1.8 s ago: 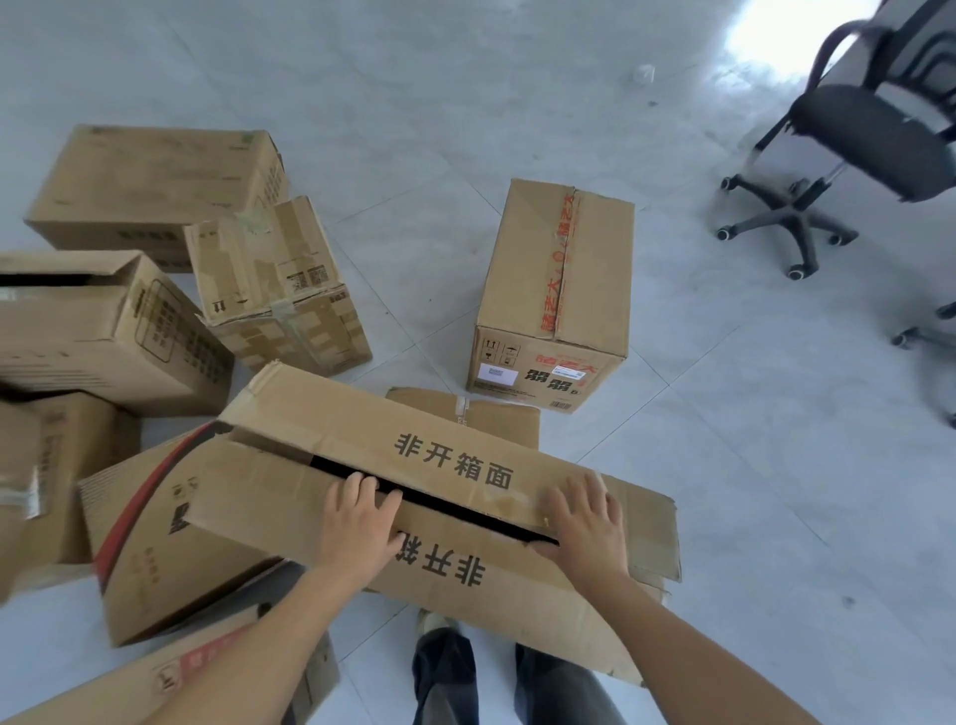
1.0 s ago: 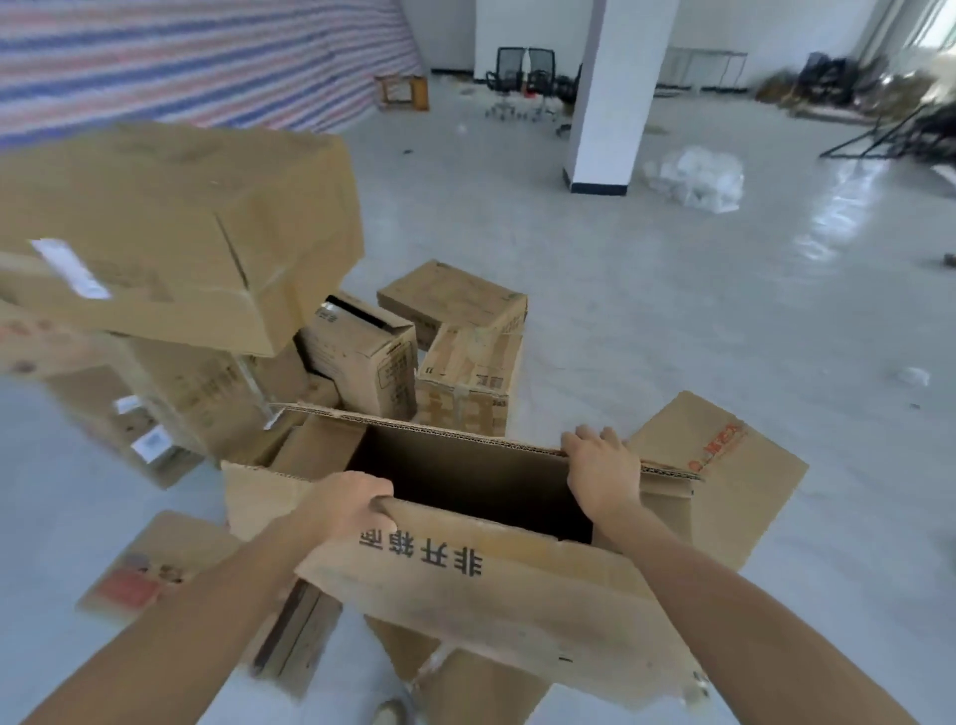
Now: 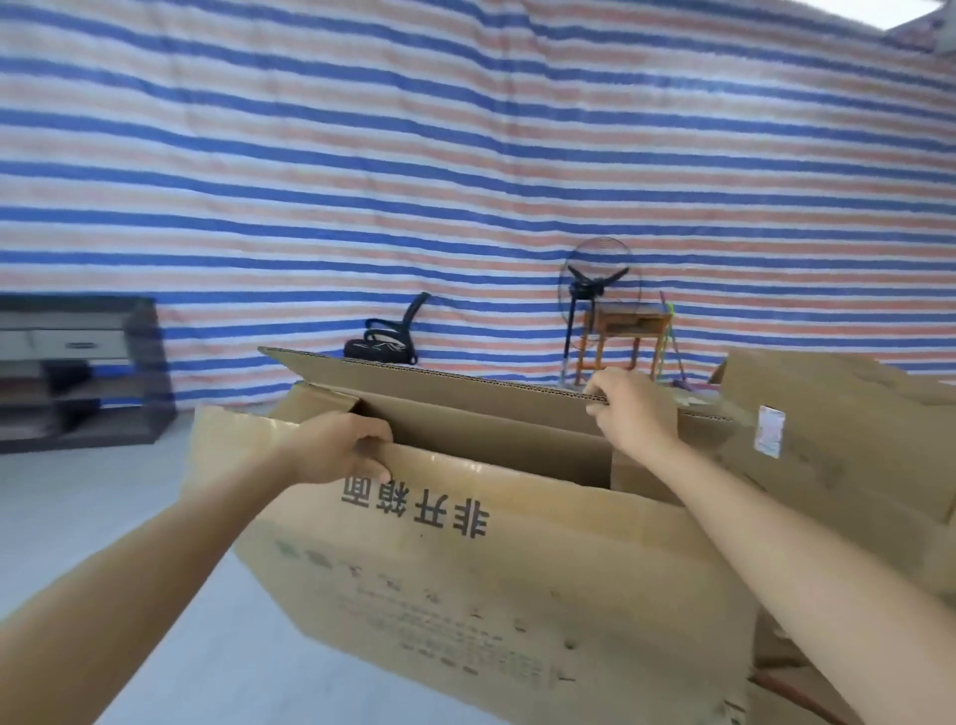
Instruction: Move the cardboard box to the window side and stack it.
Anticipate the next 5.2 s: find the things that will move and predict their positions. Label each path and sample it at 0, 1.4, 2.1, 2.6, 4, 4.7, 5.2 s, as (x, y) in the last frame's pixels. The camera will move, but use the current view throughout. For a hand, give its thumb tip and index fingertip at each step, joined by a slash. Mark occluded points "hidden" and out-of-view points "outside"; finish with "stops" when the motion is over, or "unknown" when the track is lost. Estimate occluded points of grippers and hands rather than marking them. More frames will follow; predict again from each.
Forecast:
long cardboard box with black Chinese lettering: (478, 538) (198, 554) (6, 559) outside outside outside outside
left hand: (394, 470)/(394, 453) (110, 577)/(95, 572) outside outside outside outside outside
right hand: (588, 394)/(585, 388) (233, 438)/(231, 437) (43, 444)/(33, 449) outside outside outside outside

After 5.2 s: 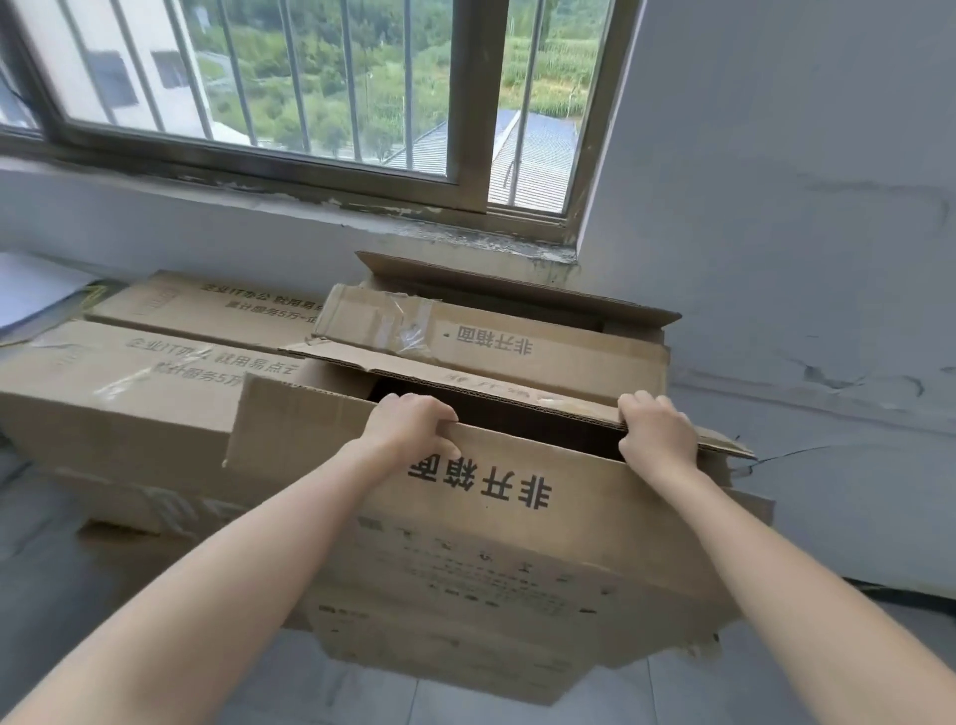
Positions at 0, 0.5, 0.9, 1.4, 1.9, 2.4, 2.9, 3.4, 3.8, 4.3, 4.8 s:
long cardboard box with black Chinese lettering: (485, 501) (497, 470) (496, 461) (459, 452) (470, 458) (478, 467) (478, 467) (478, 467) (478, 467) (478, 467) hidden
left hand: (463, 440)/(457, 404) (461, 435)/(446, 421) (457, 430)/(443, 409) (423, 416)/(410, 398) (427, 418)/(411, 408) (372, 420)/(377, 394) outside outside outside outside unknown
right hand: (642, 427)/(623, 418) (582, 454)/(605, 455) (588, 441)/(601, 449) (650, 415)/(677, 431) (652, 413)/(678, 432) (551, 426)/(542, 428) (350, 654)/(355, 644) (233, 696)/(240, 671) outside outside unknown

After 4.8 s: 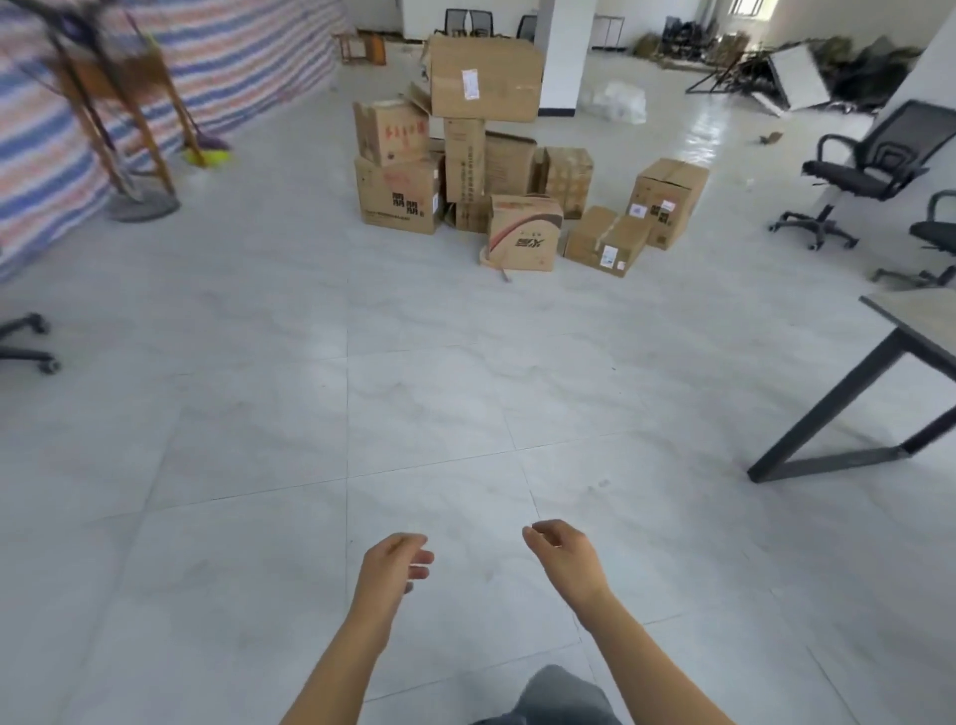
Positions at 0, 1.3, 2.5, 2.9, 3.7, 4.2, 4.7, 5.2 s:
left hand: (419, 542)/(429, 546) (414, 262)/(419, 263) (498, 188)/(502, 188) (538, 161)/(540, 160) (613, 159)/(616, 158) (639, 160)/(642, 158) (666, 148)/(669, 147) (671, 146)/(675, 144)
right hand: (526, 526)/(526, 527) (475, 273)/(476, 278) (536, 193)/(538, 199) (570, 172)/(573, 177) (653, 164)/(654, 170) (675, 170)/(676, 176) (693, 159)/(695, 160) (713, 146)/(713, 151)

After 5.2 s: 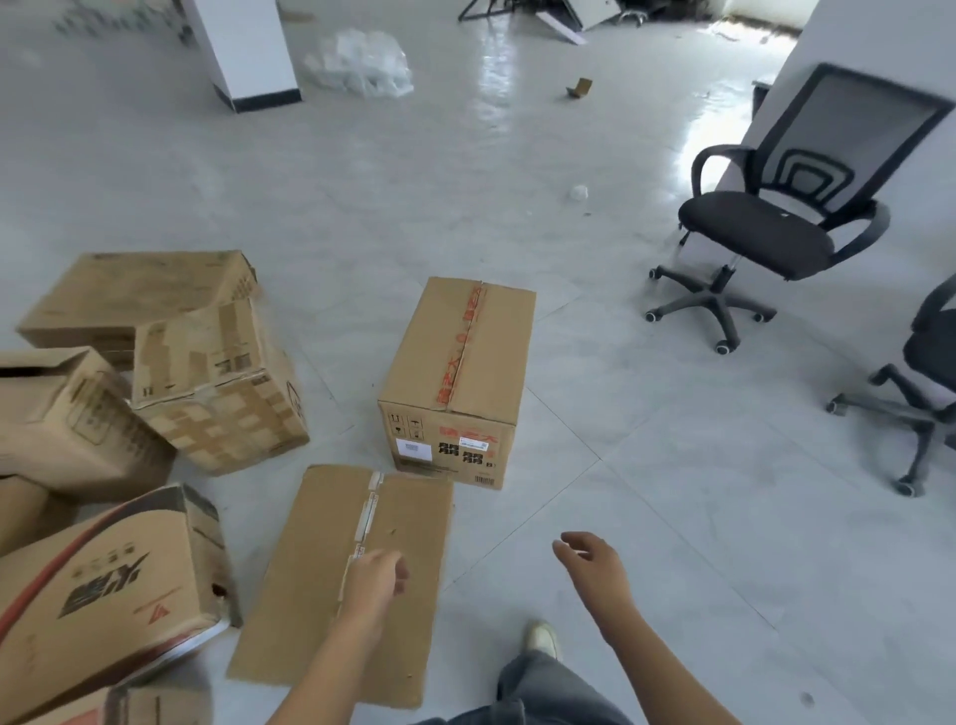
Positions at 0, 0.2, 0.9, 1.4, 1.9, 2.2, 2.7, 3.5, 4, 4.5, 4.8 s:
cardboard box with red-printed tape: (459, 377) (459, 377) (459, 377) (459, 377) (459, 377) (470, 375) (473, 391) (472, 385) (488, 358) (487, 353) (484, 379)
left hand: (396, 563)/(408, 571) (485, 482)/(497, 490) (454, 338)/(464, 332) (415, 324)/(424, 316) (460, 322)/(465, 319) (465, 354)/(462, 365) (454, 394)/(449, 415) (449, 392)/(453, 404) (465, 363)/(473, 366) (547, 345)/(551, 364) (657, 350)/(657, 363)
right hand: (557, 540)/(560, 531) (602, 454)/(601, 449) (558, 317)/(556, 319) (508, 260)/(507, 264) (497, 250)/(493, 257) (488, 268)/(481, 271) (481, 285)/(478, 281) (464, 277)/(474, 280) (461, 227)/(459, 229) (432, 204)/(421, 203) (399, 203)/(383, 214)

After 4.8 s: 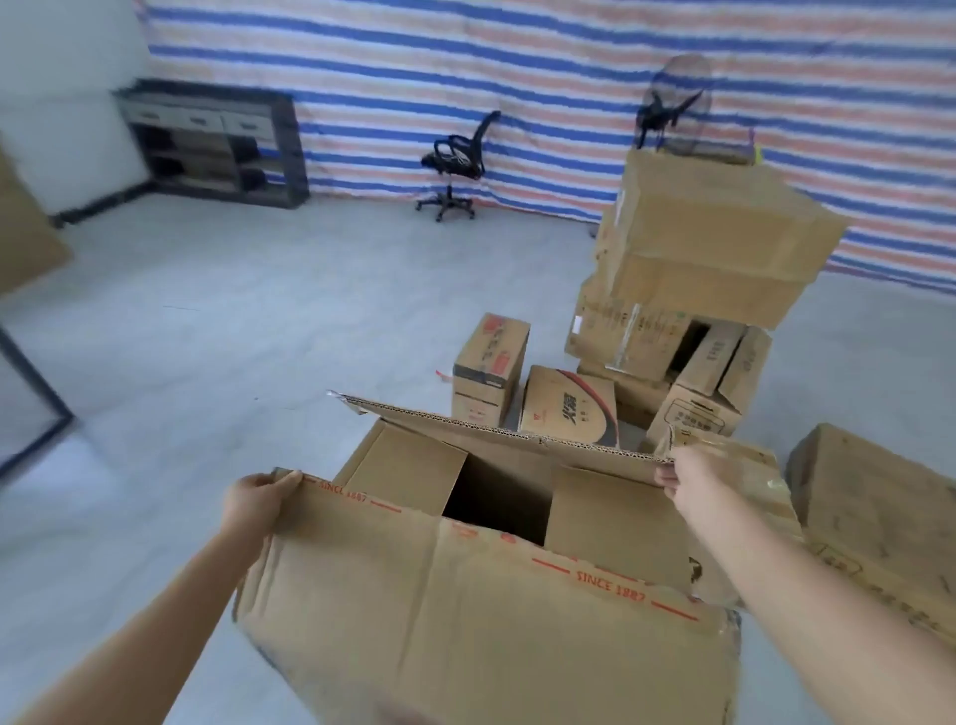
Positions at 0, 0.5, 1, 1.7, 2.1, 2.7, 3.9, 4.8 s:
cardboard box with red-printed tape: (493, 576) (314, 458) (271, 392) (206, 315) (212, 284) (219, 242) (181, 189) (160, 168)
left hand: (301, 469)/(297, 477) (21, 356)/(19, 364) (15, 285)/(7, 300) (15, 245)/(10, 257) (46, 212)/(46, 215) (92, 164)/(89, 174) (85, 134)/(82, 133) (76, 128)/(74, 136)
right hand: (672, 461)/(669, 453) (456, 307)/(459, 299) (374, 265)/(371, 267) (266, 190)/(258, 182) (261, 171)/(255, 166) (261, 149)/(260, 143) (211, 119)/(211, 117) (170, 97)/(172, 99)

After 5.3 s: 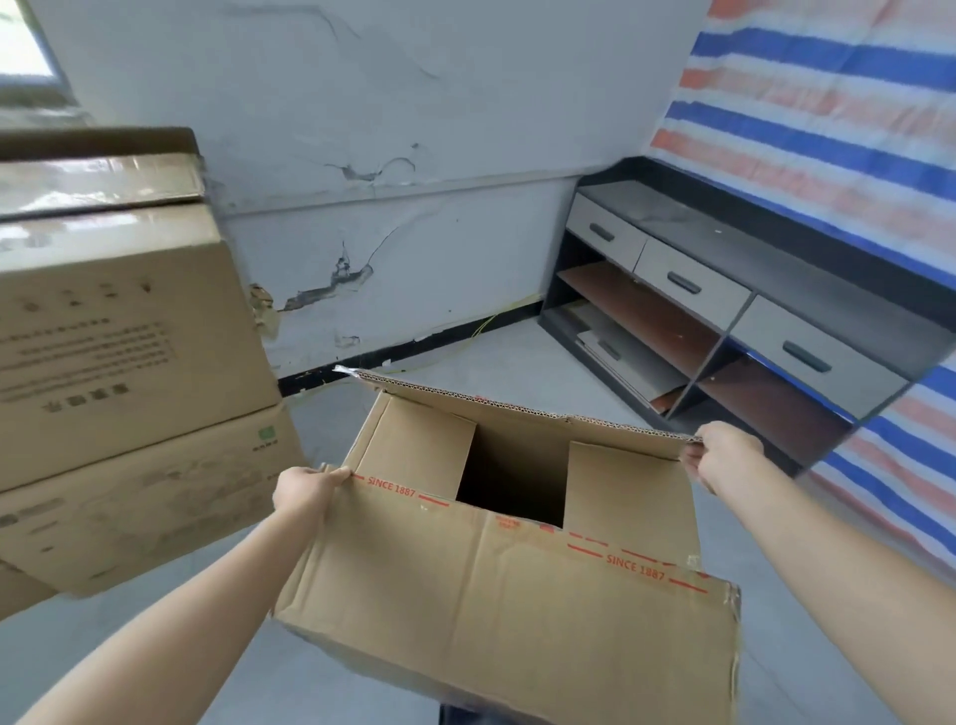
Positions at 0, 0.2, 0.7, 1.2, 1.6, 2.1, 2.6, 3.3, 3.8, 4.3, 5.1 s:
cardboard box with red-printed tape: (511, 546) (511, 448) (449, 331) (407, 281) (393, 263) (381, 262) (363, 279) (350, 293) stops
left hand: (349, 466)/(333, 478) (363, 398)/(349, 412) (338, 340)/(326, 355) (321, 299)/(315, 316) (317, 290)/(309, 307) (310, 294)/(304, 310) (300, 313)/(300, 325) (292, 332)/(282, 349) (331, 315)/(333, 321) (348, 261)/(352, 269) (435, 258)/(439, 265)
right hand: (696, 444)/(695, 434) (651, 366)/(650, 354) (547, 279)/(544, 267) (500, 245)/(510, 242) (470, 239)/(479, 235) (444, 258)/(452, 257) (426, 274)/(432, 277) (411, 286)/(413, 283) (410, 290)/(409, 291) (416, 266)/(417, 271) (478, 288)/(476, 286)

